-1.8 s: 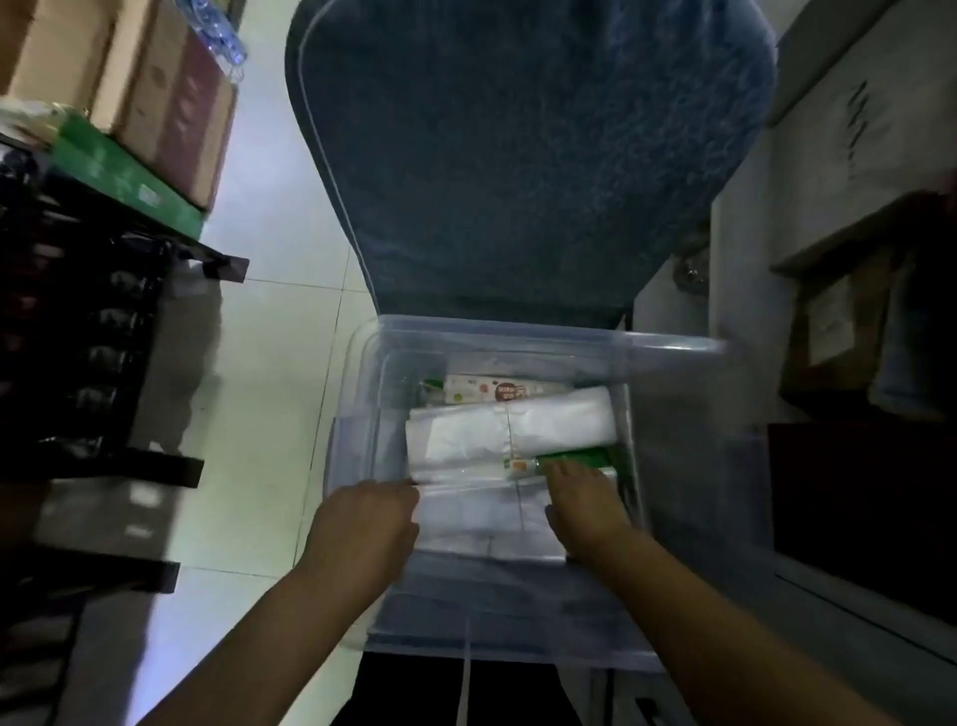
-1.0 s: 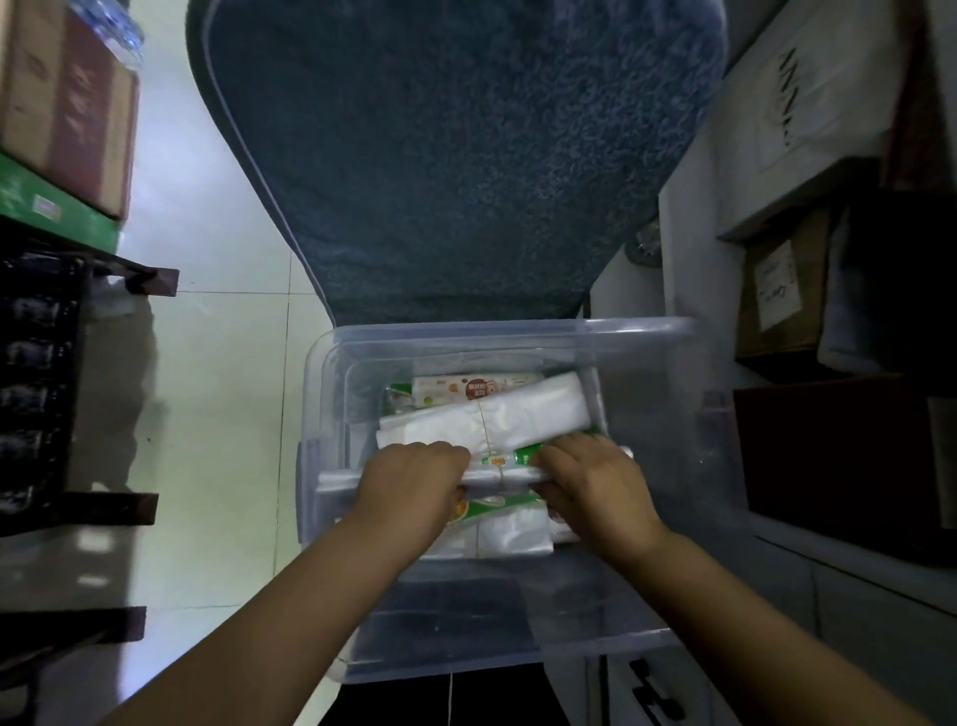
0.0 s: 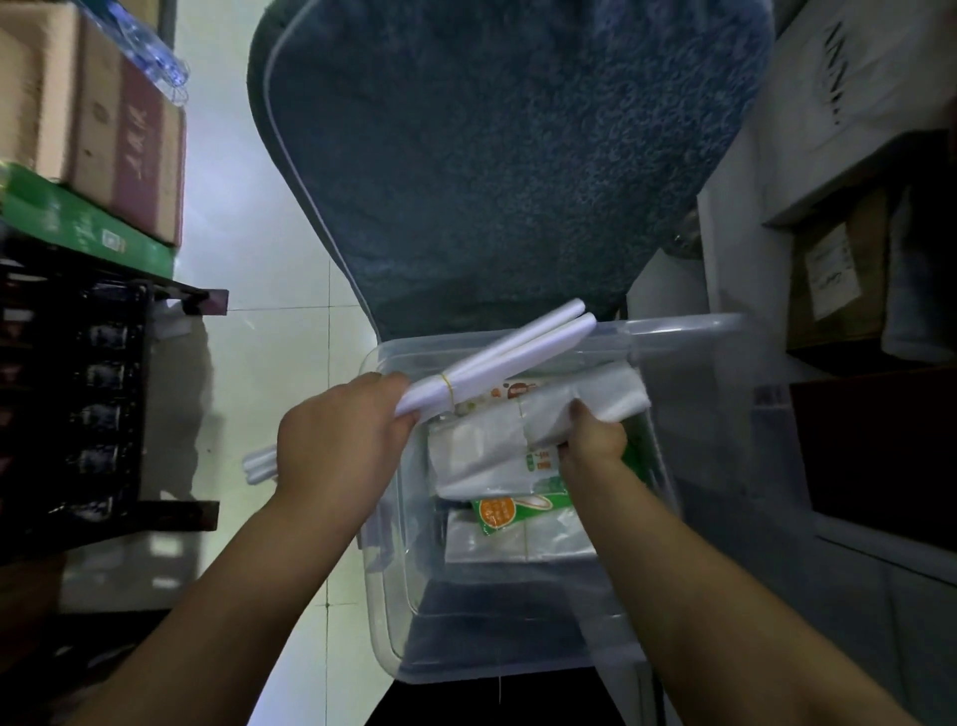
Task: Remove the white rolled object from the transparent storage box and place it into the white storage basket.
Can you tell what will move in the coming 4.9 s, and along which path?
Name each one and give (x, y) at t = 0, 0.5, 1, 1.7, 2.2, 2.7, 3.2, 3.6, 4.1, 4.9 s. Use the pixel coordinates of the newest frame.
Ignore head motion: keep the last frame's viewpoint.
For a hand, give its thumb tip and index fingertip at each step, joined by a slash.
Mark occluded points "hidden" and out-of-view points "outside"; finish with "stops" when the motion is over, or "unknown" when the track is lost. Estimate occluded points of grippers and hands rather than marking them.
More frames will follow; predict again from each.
banded bundle of white bags: (441, 386) (615, 374) hidden outside outside outside outside stops
banded bundle of white bags: (531, 424) outside hidden hidden hidden hidden hidden outside outside outside
left hand: (407, 405)/(400, 412) (583, 403)/(557, 432) unknown
right hand: (569, 397)/(573, 409) outside unknown

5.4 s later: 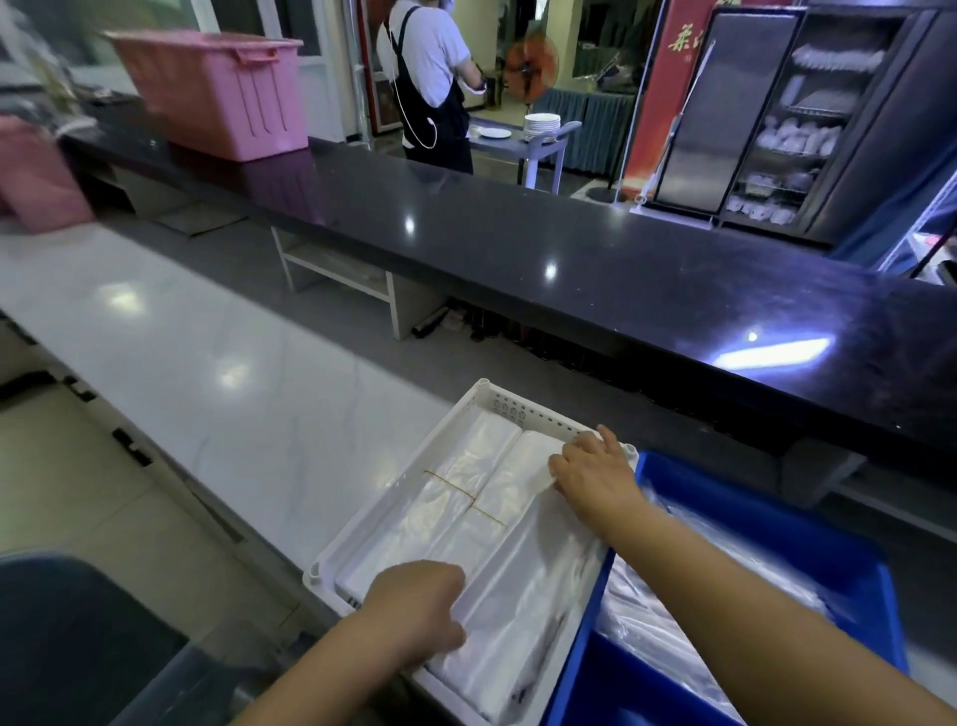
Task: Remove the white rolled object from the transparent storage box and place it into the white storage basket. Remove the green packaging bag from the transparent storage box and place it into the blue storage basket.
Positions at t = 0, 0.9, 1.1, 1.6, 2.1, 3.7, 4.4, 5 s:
loose stack of white bags: (523, 591) (534, 559) stops
left hand: (457, 623)/(446, 604) (110, 722)/outside outside outside outside outside outside outside
right hand: (557, 476)/(556, 466) (306, 597)/(298, 593) (165, 714)/(172, 719) outside outside outside outside (79, 687)/(56, 688)

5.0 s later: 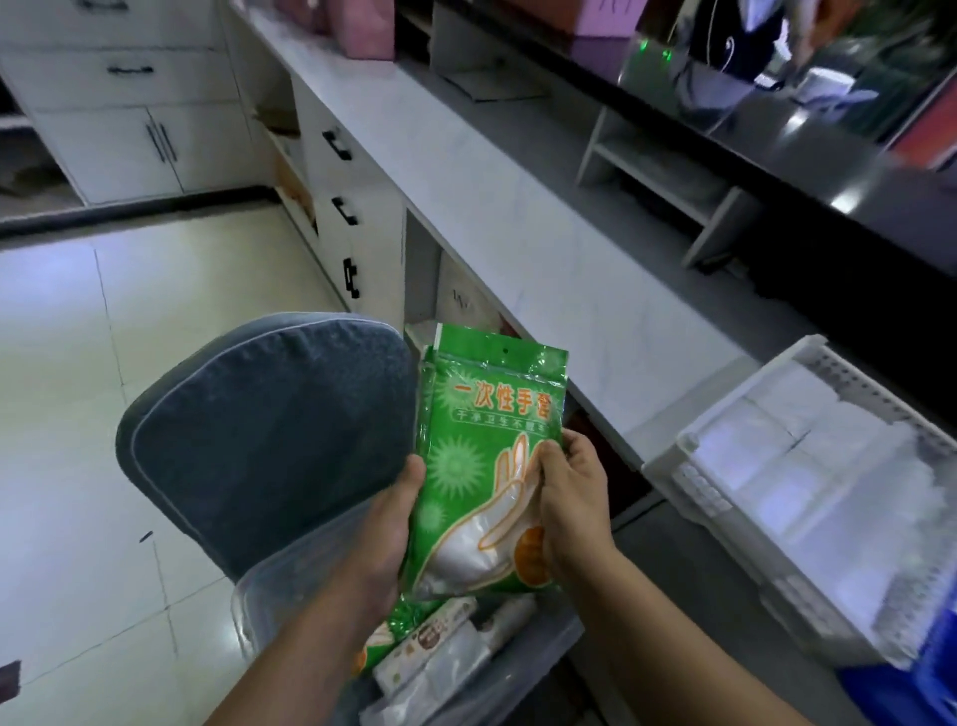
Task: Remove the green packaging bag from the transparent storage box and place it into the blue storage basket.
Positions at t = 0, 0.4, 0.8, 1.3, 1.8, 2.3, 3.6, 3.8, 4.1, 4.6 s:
green disposable glove pack: (428, 457) (560, 446) (786, 459) outside outside outside outside outside outside outside
green disposable glove pack: (486, 467) (569, 455) (799, 469) outside outside outside outside outside outside outside
left hand: (432, 462)/(468, 479) (546, 502)/(546, 473) (792, 495)/(762, 457) outside outside outside outside outside outside outside
right hand: (543, 444)/(536, 437) (589, 472)/(607, 465) (805, 511)/(812, 503) outside outside outside outside outside outside outside

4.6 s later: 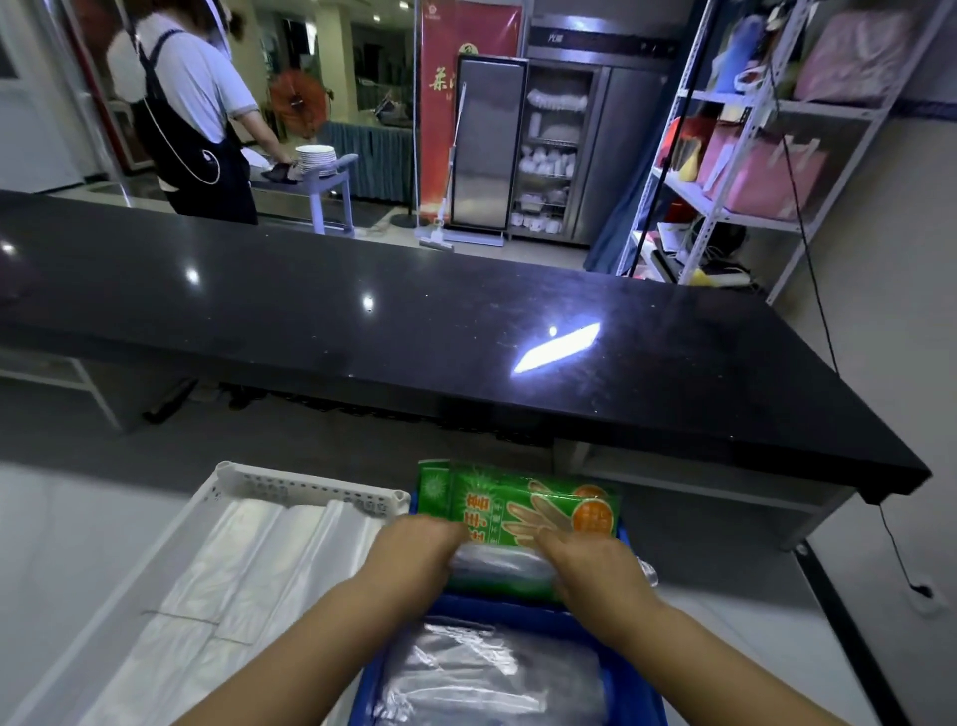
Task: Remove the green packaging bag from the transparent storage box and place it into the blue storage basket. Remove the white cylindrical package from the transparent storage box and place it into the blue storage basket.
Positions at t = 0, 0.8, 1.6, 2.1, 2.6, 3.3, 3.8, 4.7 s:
roll of clear plastic bags: (505, 566) (519, 580) (522, 595) (530, 594) (539, 584) stops
left hand: (440, 555)/(454, 542) (469, 556)/(498, 549) (460, 570)/(463, 573) (464, 572)/(465, 566) (485, 506)/(489, 486) (485, 558)/(496, 527) (338, 671)/(341, 655) unknown
right hand: (581, 617)/(549, 577) (550, 592)/(549, 528) (585, 579)/(537, 521) (564, 524)/(576, 522) (566, 517)/(570, 502) (573, 538)/(577, 519) (473, 578)/(465, 581) outside

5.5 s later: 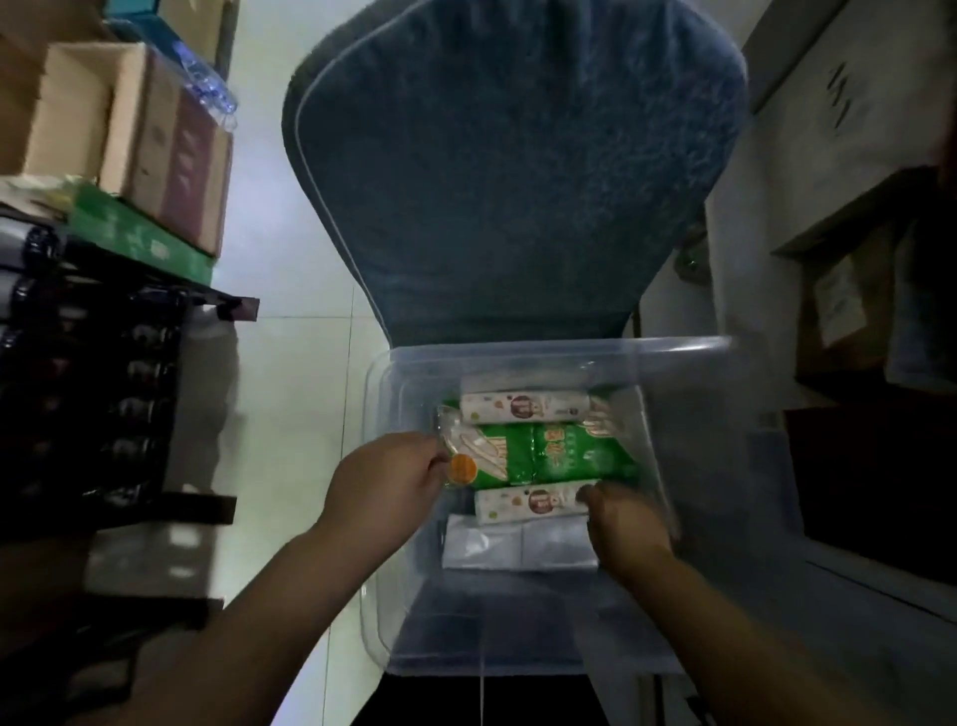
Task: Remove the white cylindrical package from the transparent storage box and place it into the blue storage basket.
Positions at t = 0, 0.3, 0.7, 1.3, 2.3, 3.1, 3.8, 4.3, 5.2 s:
white printed cylindrical package: (535, 501) (535, 501) (533, 497) (497, 444) (425, 445) outside hidden hidden hidden
white printed cylindrical package: (525, 406) (525, 406) (525, 406) (525, 406) (562, 458) outside hidden hidden hidden
left hand: (444, 456)/(452, 458) (463, 454)/(469, 448) (475, 468)/(482, 463) (479, 478)/(454, 424) (404, 504)/(368, 448) outside unknown
right hand: (593, 508)/(577, 486) (591, 493)/(579, 474) (600, 498)/(586, 471) (554, 454)/(543, 408) (592, 481)/(610, 475) unknown

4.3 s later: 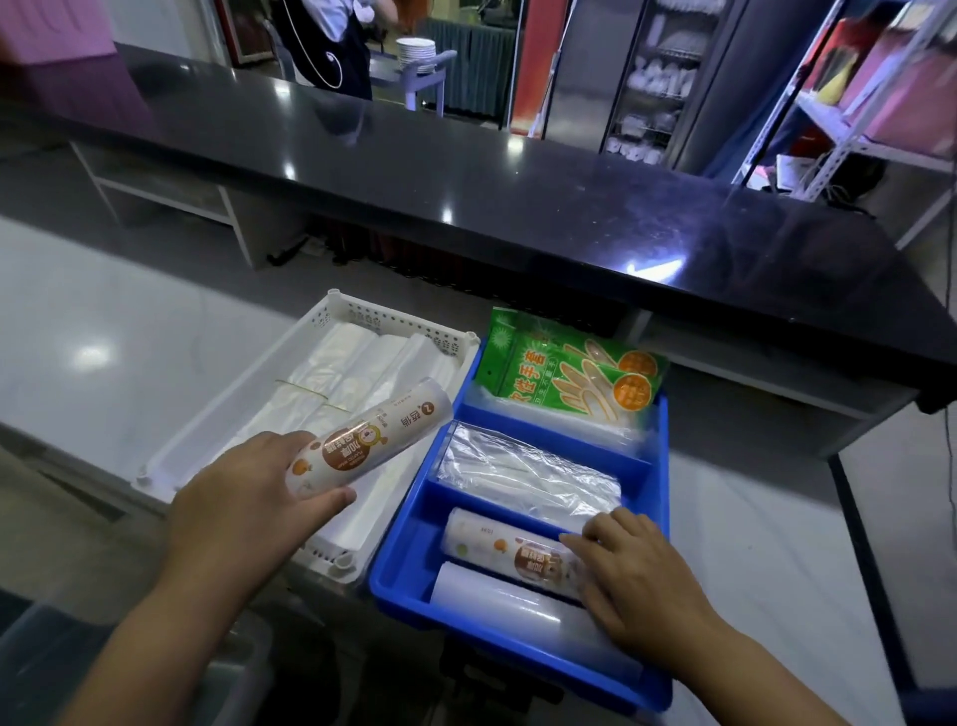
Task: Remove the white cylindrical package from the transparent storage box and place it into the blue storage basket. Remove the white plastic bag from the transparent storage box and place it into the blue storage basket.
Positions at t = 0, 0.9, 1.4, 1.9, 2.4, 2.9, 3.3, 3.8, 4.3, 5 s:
white printed cylindrical package: (368, 439) (403, 439) (534, 551) (541, 622) (510, 610) hidden hidden hidden hidden hidden
cling film roll: (531, 618) (583, 579) (719, 617) (789, 631) (597, 547) (537, 583) (545, 589) (468, 589) hidden hidden
left hand: (353, 494)/(322, 446) (374, 492)/(363, 437) (477, 576)/(500, 529) (507, 635)/(513, 572) (478, 527)/(485, 504) (393, 483)/(401, 477) (335, 533)/(341, 522) outside outside outside
right hand: (575, 588)/(566, 559) (538, 545)/(600, 478) (694, 596)/(823, 551) (766, 585)/(892, 570) (529, 536)/(577, 449) (467, 578)/(466, 499) (440, 558)/(440, 508) (145, 667)/(141, 631) outside outside

